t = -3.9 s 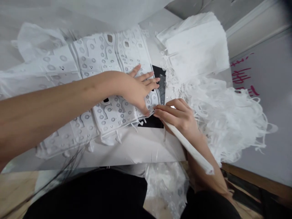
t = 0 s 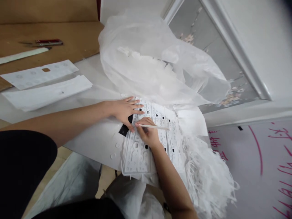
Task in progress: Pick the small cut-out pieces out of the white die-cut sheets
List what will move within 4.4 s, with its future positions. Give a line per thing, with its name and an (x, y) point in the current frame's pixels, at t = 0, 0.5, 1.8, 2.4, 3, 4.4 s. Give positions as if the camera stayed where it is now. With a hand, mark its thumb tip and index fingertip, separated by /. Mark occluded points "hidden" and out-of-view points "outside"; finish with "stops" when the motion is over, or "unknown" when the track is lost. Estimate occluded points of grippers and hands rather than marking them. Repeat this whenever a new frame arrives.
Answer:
white-handled craft knife: (151, 127) (147, 130) (148, 132) (153, 124) (152, 128) (174, 124)
left hand: (133, 128)/(144, 113) (133, 128)/(144, 113) (134, 133)/(146, 108) (134, 132)/(145, 108) (135, 129)/(143, 112) (135, 131)/(146, 106)
right hand: (137, 125)/(136, 127) (136, 126)/(133, 126) (140, 123)/(135, 120) (139, 123)/(136, 121) (137, 126)/(134, 126) (159, 116)/(156, 116)

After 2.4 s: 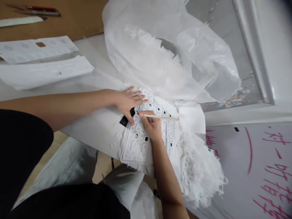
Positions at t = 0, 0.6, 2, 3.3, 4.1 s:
white-handled craft knife: (156, 117) (154, 121) (177, 119) (219, 150) (182, 127)
white strip with square hole: hidden hidden (154, 108) (193, 121) (144, 129)
left hand: (135, 124)/(148, 101) (137, 121)/(146, 105) (136, 122)/(149, 98) (151, 114)/(152, 105) (158, 118)/(151, 122)
right hand: (141, 114)/(138, 113) (139, 117)/(136, 117) (163, 110)/(159, 109) (212, 130)/(207, 129) (171, 118)/(167, 117)

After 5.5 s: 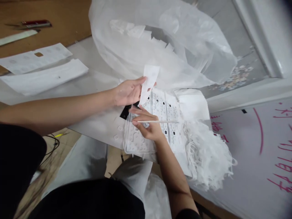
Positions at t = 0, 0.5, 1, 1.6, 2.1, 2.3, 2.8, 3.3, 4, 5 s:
white-handled craft knife: (155, 122) (148, 130) (159, 121) (166, 116) (164, 126) (168, 127) (167, 112) (167, 112) (175, 112) (171, 113)
white strip with square hole: (148, 87) (150, 83) (145, 84) (146, 89) (146, 91) (145, 87) (140, 78) (145, 102) (140, 98) (139, 90)
left hand: (149, 75)/(157, 84) (153, 82)/(159, 81) (149, 79)/(154, 80) (144, 104)/(158, 86) (145, 99)/(156, 86) (142, 97)/(155, 86) (149, 85)/(144, 86) (151, 112)/(143, 111) (145, 105)/(145, 104) (149, 98)/(141, 100)
right hand: (134, 123)/(130, 123) (128, 126)/(125, 128) (137, 122)/(134, 121) (147, 116)/(145, 117) (142, 121)/(139, 121) (144, 120)/(141, 119) (152, 110)/(148, 110) (149, 112)/(145, 109) (160, 107)/(155, 104) (155, 107)/(151, 105)

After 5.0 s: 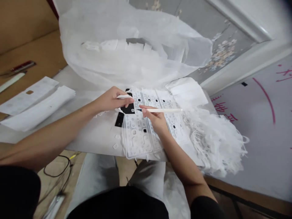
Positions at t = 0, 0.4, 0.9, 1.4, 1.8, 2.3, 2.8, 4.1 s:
white-handled craft knife: (160, 110) (158, 112) (158, 114) (167, 107) (154, 110) (152, 109) (149, 113) (141, 122)
white strip with square hole: (122, 97) (120, 99) (129, 102) (124, 92) (119, 101) (118, 107) (116, 112) (115, 114)
left hand: (134, 102)/(128, 106) (132, 91)/(133, 90) (139, 112)/(131, 107) (135, 97)/(131, 99) (133, 102)/(132, 100) unknown
right hand: (143, 109)/(140, 107) (141, 110)/(138, 107) (140, 112)/(137, 109) (152, 102)/(150, 99) (142, 108)/(140, 110) (139, 112)/(140, 114) (138, 113)/(137, 114) (138, 116)/(134, 116)

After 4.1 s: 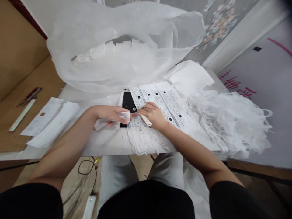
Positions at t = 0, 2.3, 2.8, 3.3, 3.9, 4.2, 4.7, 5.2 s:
white-handled craft knife: (145, 119) (265, 112) (171, 106) (165, 104) (181, 92) (176, 92) (163, 95) (162, 98)
white strip with square hole: (116, 117) (113, 118) (130, 121) (124, 127) (115, 101) (135, 107) (137, 113) (134, 115)
white strip with square hole: hidden (218, 98) (140, 114) (131, 124) (120, 104) (135, 107) (137, 113) (134, 115)
left hand: (128, 123)/(130, 123) (130, 120)/(130, 121) (142, 118)/(142, 116) (144, 120)/(128, 119) (109, 82)/(114, 93) (148, 86)/(138, 91) (151, 89)/(146, 103) (144, 100)/(136, 107)
right hand: (140, 114)/(136, 115) (258, 96)/(251, 90) (150, 109)/(145, 110) (146, 110)/(141, 112) (168, 90)/(161, 93) (168, 90)/(162, 93) (158, 94)/(154, 99) (155, 101)/(153, 105)

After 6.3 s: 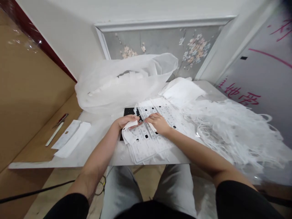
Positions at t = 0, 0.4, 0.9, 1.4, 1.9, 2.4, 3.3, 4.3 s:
white-handled craft knife: (151, 126) (152, 121) (151, 116) (152, 117) (154, 115) (155, 126) (246, 103) (162, 113)
white strip with square hole: (128, 131) (129, 133) (129, 132) (134, 137) (133, 137) (132, 137) (133, 135) (135, 136)
white strip with square hole: (128, 131) (129, 133) (129, 132) (134, 137) (133, 137) (132, 137) (133, 135) (135, 136)
white strip with square hole: hidden hidden hidden hidden hidden hidden (200, 102) (144, 124)
left hand: (138, 119)/(135, 123) (140, 123)/(137, 126) (139, 120)/(136, 124) (149, 132)/(152, 130) (148, 132)/(149, 133) (147, 132)/(147, 133) (147, 128)/(144, 129) (151, 128)/(146, 125)
right hand: (148, 122)/(145, 122) (149, 119)/(146, 118) (147, 118)/(145, 121) (148, 119)/(146, 121) (150, 119)/(147, 121) (148, 123)/(146, 123) (227, 91)/(221, 90) (153, 116)/(151, 118)

